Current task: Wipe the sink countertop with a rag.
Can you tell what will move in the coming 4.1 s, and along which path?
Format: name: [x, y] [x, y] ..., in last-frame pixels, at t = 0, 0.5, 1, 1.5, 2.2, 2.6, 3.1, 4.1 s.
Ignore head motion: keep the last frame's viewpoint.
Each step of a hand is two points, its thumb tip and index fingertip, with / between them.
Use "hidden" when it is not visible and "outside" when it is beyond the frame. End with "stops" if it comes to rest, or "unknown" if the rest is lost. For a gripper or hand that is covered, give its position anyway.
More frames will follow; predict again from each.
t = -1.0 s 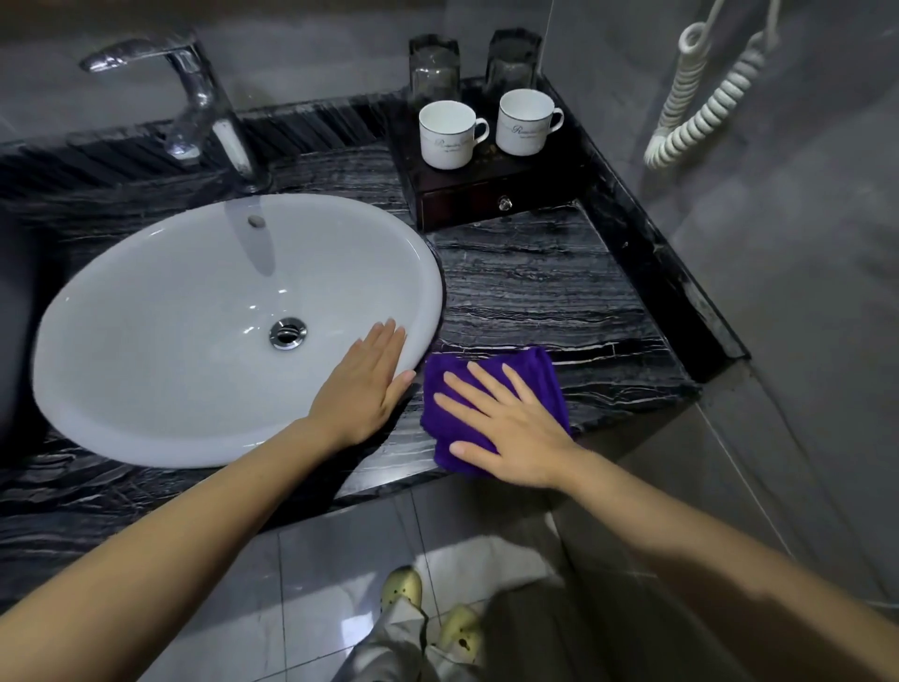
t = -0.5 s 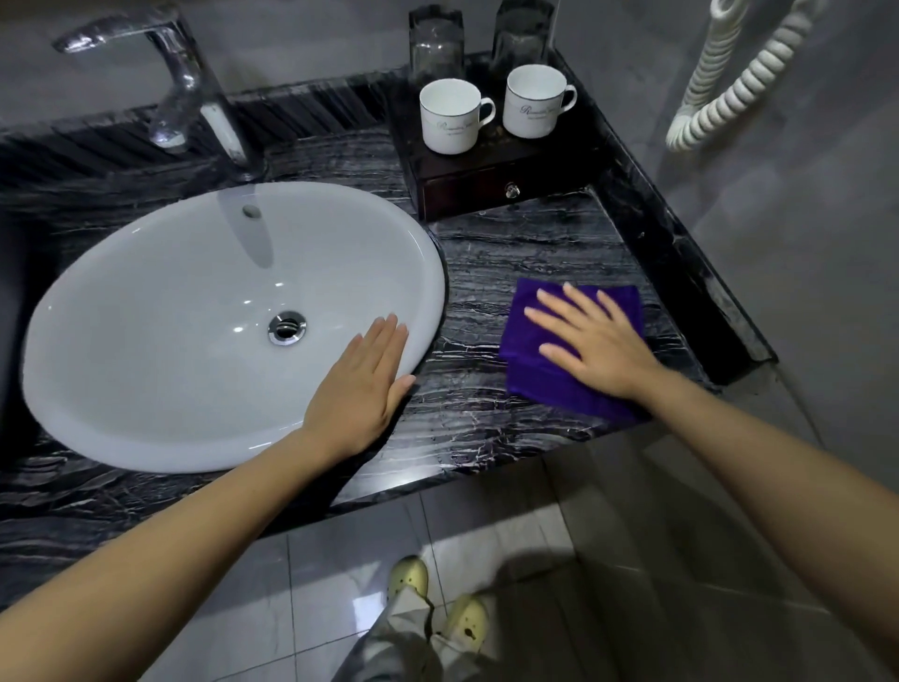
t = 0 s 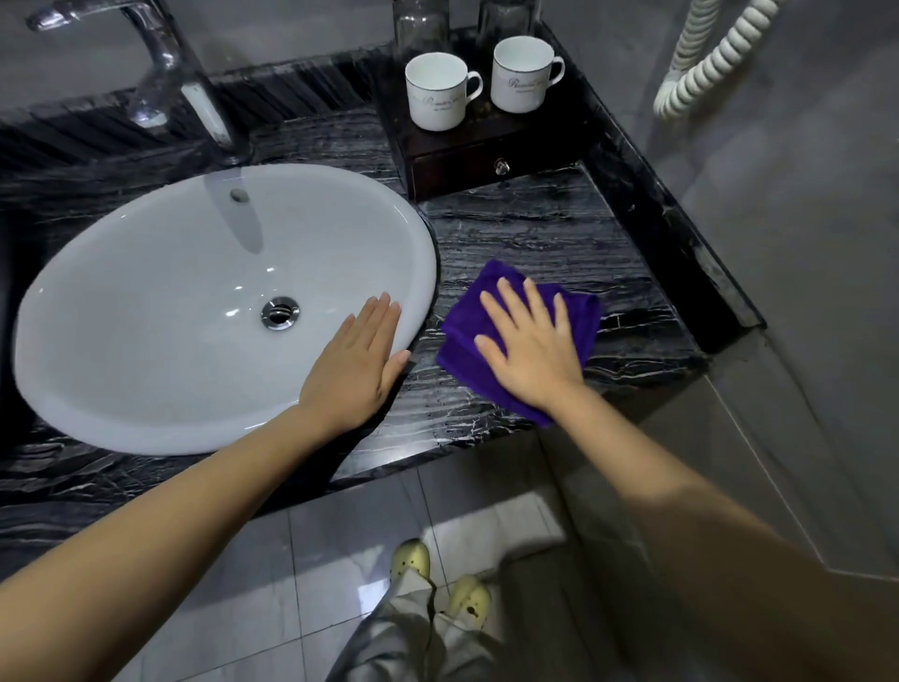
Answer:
purple rag: [517, 342] [430, 415] [431, 416] [517, 313] [481, 370] [404, 412] [316, 462] [136, 499]
left hand: [408, 351]/[390, 305] [406, 359]/[415, 311] [400, 363]/[407, 348] [458, 314]/[472, 295] [228, 395]/[230, 366] [141, 424]/[155, 385] [117, 432]/[143, 384] [97, 427]/[122, 386]
right hand: [482, 334]/[489, 292] [411, 417]/[412, 367] [485, 389]/[490, 374] [560, 305]/[549, 285] [470, 395]/[443, 360] [373, 452]/[375, 403] [284, 495]/[295, 449] [64, 547]/[105, 500]

